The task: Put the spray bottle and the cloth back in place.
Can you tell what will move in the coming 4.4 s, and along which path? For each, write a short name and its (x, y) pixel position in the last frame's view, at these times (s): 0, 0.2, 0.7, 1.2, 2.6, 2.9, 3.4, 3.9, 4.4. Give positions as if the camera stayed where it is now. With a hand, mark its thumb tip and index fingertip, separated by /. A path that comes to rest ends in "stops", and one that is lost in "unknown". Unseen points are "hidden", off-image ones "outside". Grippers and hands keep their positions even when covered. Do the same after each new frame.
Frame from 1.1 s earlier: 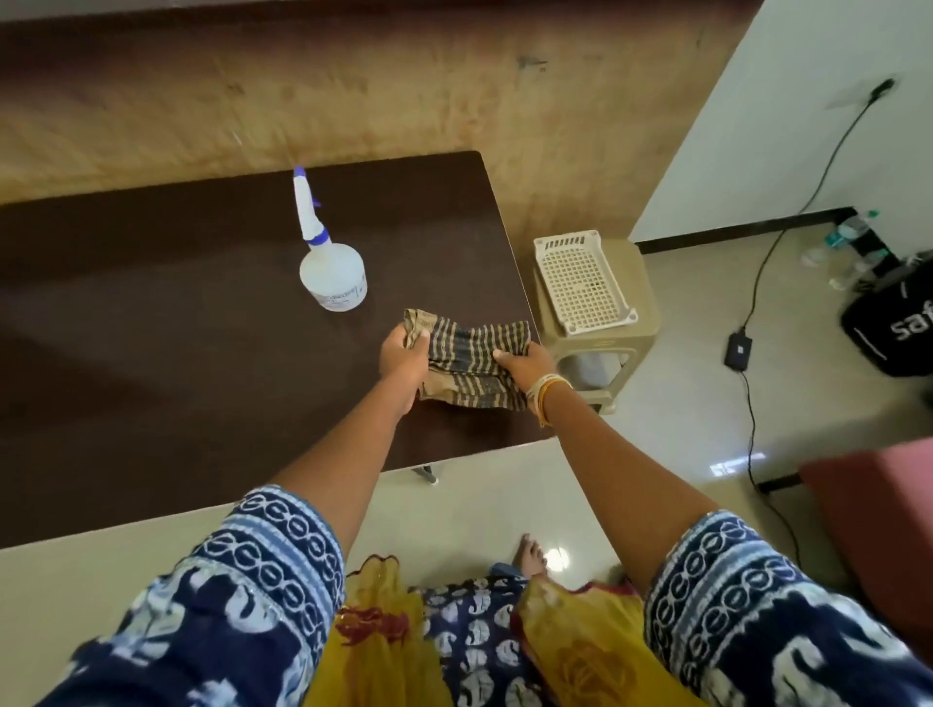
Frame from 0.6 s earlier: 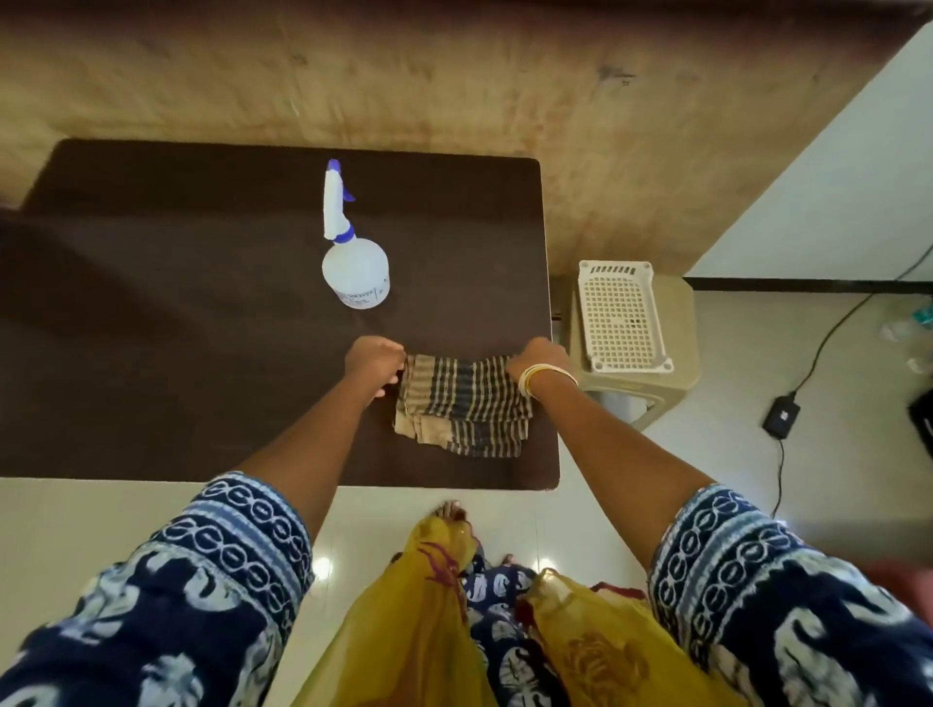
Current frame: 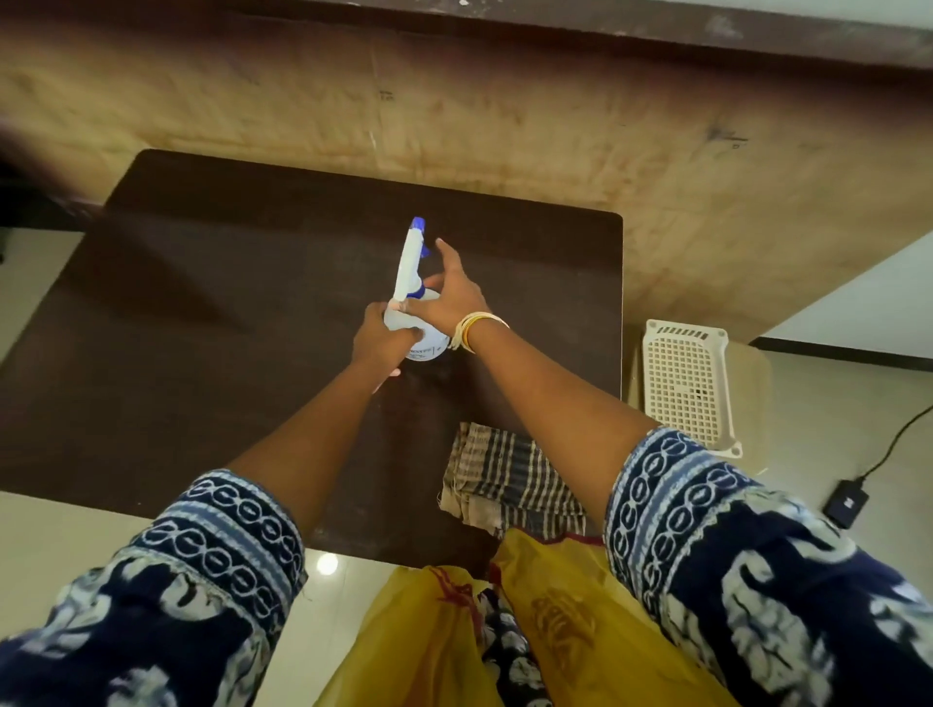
white spray bottle with blue nozzle: (417, 318) (443, 320) (697, 297) (729, 325) (697, 343) stops
black and beige striped cloth: (513, 481) (513, 481) (513, 481) (513, 481) (513, 481) (523, 488) (523, 486) (688, 450) (752, 428)
left hand: (422, 328)/(392, 310) (448, 331)/(420, 317) (662, 324)/(654, 308) (704, 352)/(687, 341) (566, 401)/(564, 375) (515, 483)/(500, 436) (524, 484)/(501, 422) (690, 435)/(673, 436) (741, 391)/(717, 390)
right hand: (400, 309)/(438, 249) (435, 298)/(451, 261) (704, 262)/(723, 249) (721, 312)/(733, 295) (603, 382)/(617, 373) (538, 462)/(562, 432) (542, 486)/(547, 459) (711, 438)/(694, 419) (780, 404)/(777, 388)

